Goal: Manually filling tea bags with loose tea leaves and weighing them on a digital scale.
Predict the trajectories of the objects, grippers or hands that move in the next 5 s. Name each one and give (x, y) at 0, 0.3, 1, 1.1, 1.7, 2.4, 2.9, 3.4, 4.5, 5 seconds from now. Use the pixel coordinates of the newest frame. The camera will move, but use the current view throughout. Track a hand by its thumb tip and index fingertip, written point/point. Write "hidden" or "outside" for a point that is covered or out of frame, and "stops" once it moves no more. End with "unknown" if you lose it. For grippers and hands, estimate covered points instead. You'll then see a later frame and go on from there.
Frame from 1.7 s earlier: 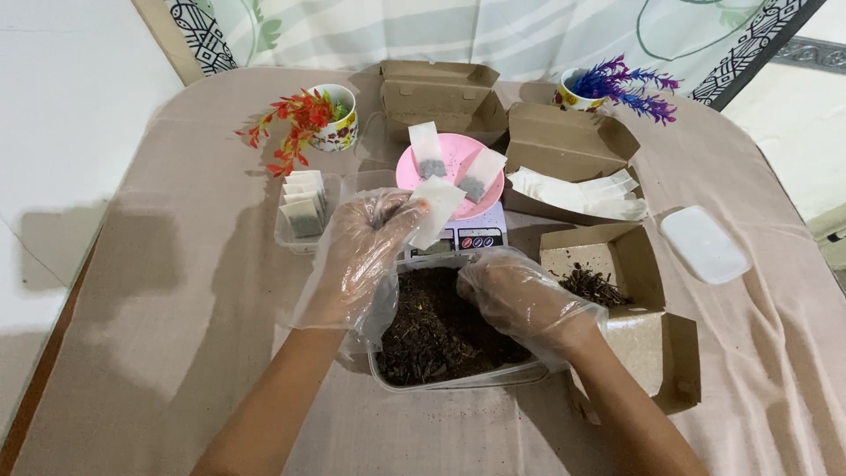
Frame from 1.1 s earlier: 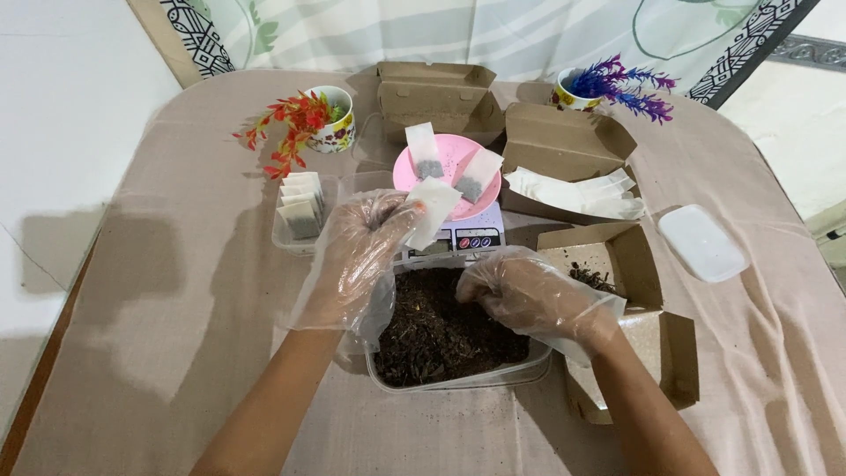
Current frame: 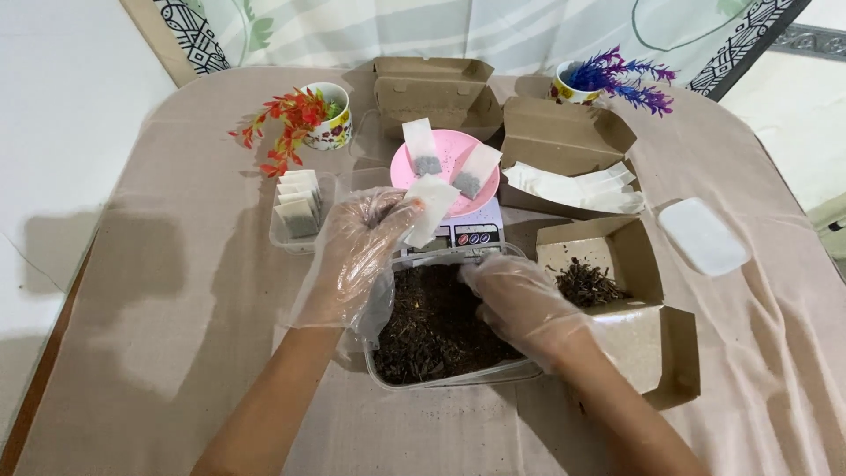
right hand: (486, 308)/(472, 291) (479, 297)/(473, 295) (510, 303)/(486, 297) (503, 309)/(481, 298) (471, 302)/(456, 290) (478, 307)/(469, 290) (483, 303)/(471, 299) (447, 286)/(444, 297) (492, 303)/(482, 307) (482, 299)/(466, 298)

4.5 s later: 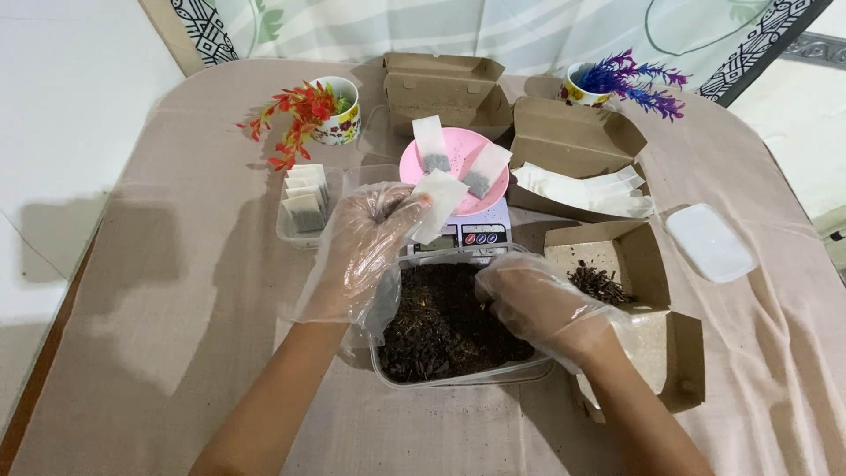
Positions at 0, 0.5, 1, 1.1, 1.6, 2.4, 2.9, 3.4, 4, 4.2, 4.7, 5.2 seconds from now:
right hand: (499, 301)/(488, 304) (489, 297)/(472, 295) (482, 288)/(475, 297) (480, 283)/(471, 293) (580, 256)/(572, 261) (493, 302)/(491, 296) (476, 345)/(466, 343) (450, 325)/(432, 322) (458, 315)/(441, 302) (451, 306)/(434, 286) (436, 304)/(414, 275) (415, 312)/(421, 307)

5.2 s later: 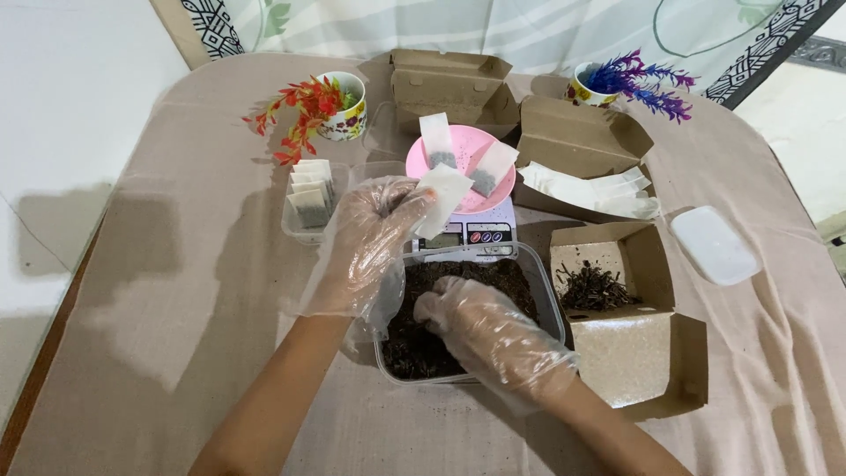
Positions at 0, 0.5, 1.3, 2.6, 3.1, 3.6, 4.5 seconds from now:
empty white tea bag: (442, 198) (439, 199) (461, 211) (493, 237) (499, 232) (498, 226) (493, 220)
left hand: (443, 191)/(419, 221) (437, 194)/(422, 220) (450, 205)/(429, 235) (474, 227)/(469, 232) (516, 237)/(503, 231) (510, 248)/(495, 232) (499, 234)/(487, 243)
right hand: (420, 311)/(425, 306) (485, 291)/(466, 289) (620, 252)/(613, 272) (513, 216)/(527, 232) (494, 240)/(488, 240) (497, 236)/(486, 228) (483, 247)/(479, 230)

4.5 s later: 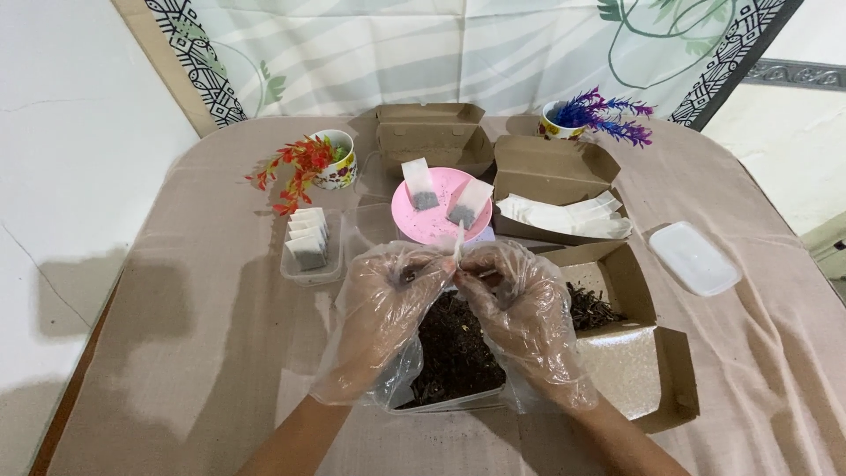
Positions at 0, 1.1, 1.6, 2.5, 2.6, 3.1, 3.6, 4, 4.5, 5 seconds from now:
empty white tea bag: (459, 249) (463, 254) (460, 255) (467, 282) (464, 281) (454, 273) (460, 271) (466, 267) stops
left hand: (460, 260)/(451, 269) (464, 278)/(456, 267) (466, 266)/(450, 270) (459, 265)/(469, 263) (459, 267)/(460, 271) (468, 262)/(454, 271) (468, 271)/(456, 267) (459, 273)/(450, 260) (473, 268)/(461, 269) (462, 264)/(450, 258)
right hand: (455, 274)/(451, 259) (453, 265)/(460, 260) (461, 262)/(461, 259) (486, 270)/(491, 270) (499, 269)/(501, 268) (464, 270)/(474, 264) (477, 267)/(488, 270) (487, 259)/(494, 272) (469, 261)/(490, 262) (464, 260)/(486, 255)

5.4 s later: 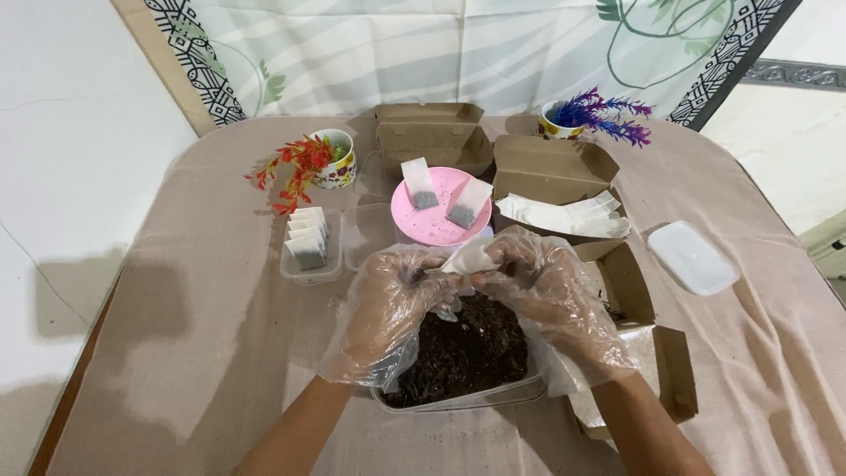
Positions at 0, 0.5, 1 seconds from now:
left hand: (469, 276)/(457, 260) (465, 271)/(454, 267) (454, 278)/(456, 282)
right hand: (460, 271)/(484, 253) (461, 270)/(478, 261) (482, 276)/(484, 268)

